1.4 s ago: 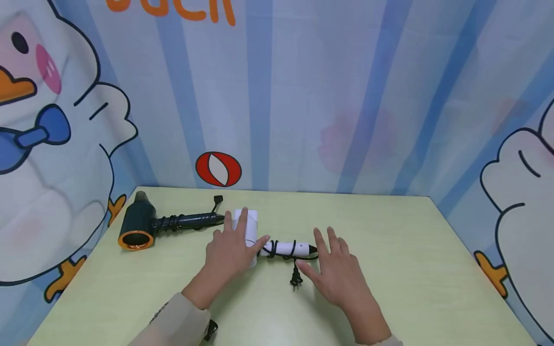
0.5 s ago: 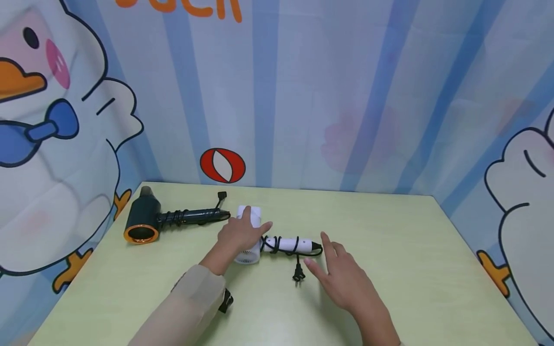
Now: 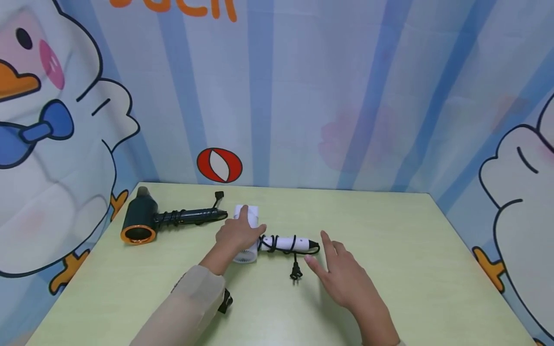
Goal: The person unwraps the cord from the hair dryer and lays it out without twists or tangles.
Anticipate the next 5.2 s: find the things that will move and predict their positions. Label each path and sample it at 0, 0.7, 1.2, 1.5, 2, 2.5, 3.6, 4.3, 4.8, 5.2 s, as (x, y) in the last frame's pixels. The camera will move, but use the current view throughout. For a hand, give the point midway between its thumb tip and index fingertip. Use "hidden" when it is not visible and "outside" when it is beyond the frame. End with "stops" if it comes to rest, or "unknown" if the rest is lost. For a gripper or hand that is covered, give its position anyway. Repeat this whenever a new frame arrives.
white hair dryer: (264, 242) (266, 242) (266, 242) (267, 243) (267, 243) (267, 243) (265, 227) (263, 235) (261, 241) (262, 245)
black power cord with plug: (293, 250) (293, 250) (293, 250) (293, 249) (293, 249) (292, 250) (293, 234) (292, 243) (300, 252) (303, 256)
left hand: (256, 213) (255, 213) (255, 212) (255, 213) (255, 212) (255, 213) (253, 199) (253, 205) (252, 208) (255, 211)
right hand: (311, 238) (306, 244) (295, 256) (293, 259) (293, 259) (292, 259) (306, 248) (324, 241) (338, 237) (333, 233)

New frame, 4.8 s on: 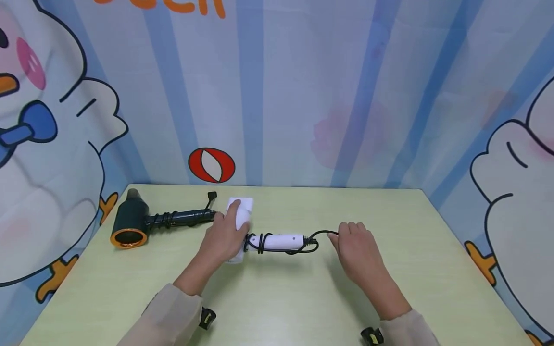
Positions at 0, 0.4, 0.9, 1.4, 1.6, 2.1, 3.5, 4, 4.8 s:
white hair dryer: (255, 241) (256, 246) (255, 243) (254, 240) (253, 238) (251, 237) (247, 230) stops
black power cord with plug: (294, 252) (298, 256) (296, 254) (294, 251) (291, 251) (287, 250) (276, 251) (284, 244) (284, 239)
left hand: (246, 209) (248, 211) (248, 209) (246, 206) (245, 205) (242, 203) (237, 199) stops
right hand: (332, 235) (327, 231) (323, 227) (322, 229) (322, 233) (318, 242) (317, 262) (326, 250) (326, 238)

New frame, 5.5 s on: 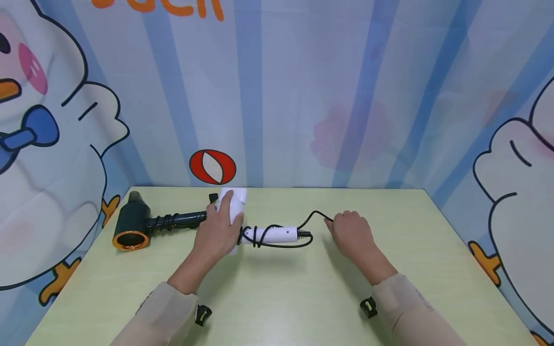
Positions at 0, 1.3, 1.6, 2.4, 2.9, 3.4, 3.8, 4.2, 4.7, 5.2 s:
black power cord with plug: (286, 246) (291, 243) (292, 246) (287, 254) (283, 259) (281, 263) (279, 263) (277, 262) (277, 259) (278, 256)
right hand: (329, 224) (332, 212) (333, 214) (333, 237) (329, 252) (326, 262) (324, 264) (322, 265) (322, 262) (323, 256)

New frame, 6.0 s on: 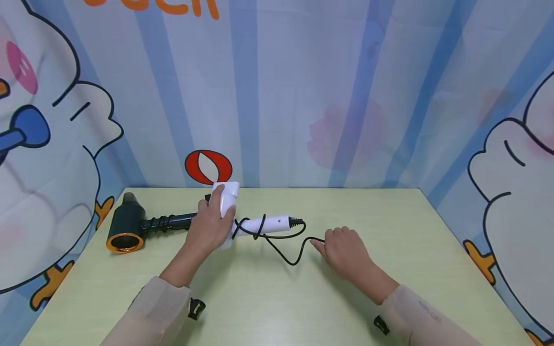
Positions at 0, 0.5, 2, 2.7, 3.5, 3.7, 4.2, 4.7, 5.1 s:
white hair dryer: (241, 227) (241, 228) (241, 240) (240, 242) (239, 237) stops
black power cord with plug: (280, 252) (285, 248) (297, 242) (296, 238) (295, 253) stops
left hand: (231, 195) (231, 196) (232, 206) (232, 208) (231, 205) stops
right hand: (320, 242) (320, 233) (328, 210) (335, 206) (329, 227) (326, 233) (319, 247) (328, 245) (345, 245)

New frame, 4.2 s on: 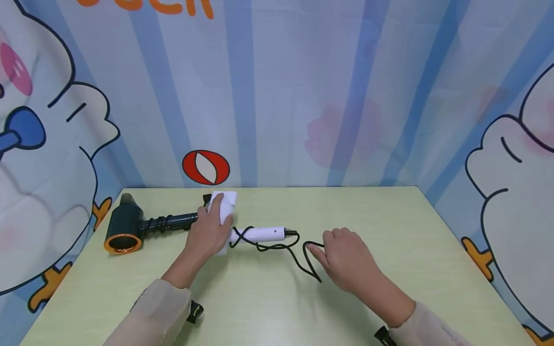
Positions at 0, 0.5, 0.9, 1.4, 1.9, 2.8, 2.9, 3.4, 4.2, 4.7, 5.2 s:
black power cord with plug: (290, 251) (291, 253) (293, 253) (304, 235) (310, 238) (307, 232) (307, 232) (307, 232) (307, 232) (305, 235) (304, 240)
right hand: (317, 246) (326, 244) (343, 244) (369, 239) (385, 241) (367, 229) (359, 226) unknown

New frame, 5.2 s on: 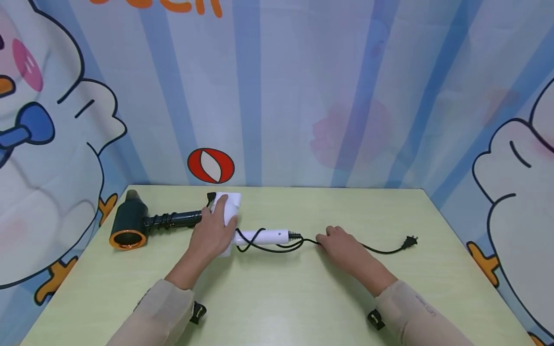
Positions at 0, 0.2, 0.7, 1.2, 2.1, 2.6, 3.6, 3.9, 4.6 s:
black power cord with plug: (307, 240) (307, 238) (307, 236) (308, 236) (299, 237) (298, 237) (301, 246) (299, 253) (288, 265)
right hand: (317, 241) (319, 239) (318, 243) (319, 242) (321, 226) (323, 220) (322, 226) (320, 231) (316, 247)

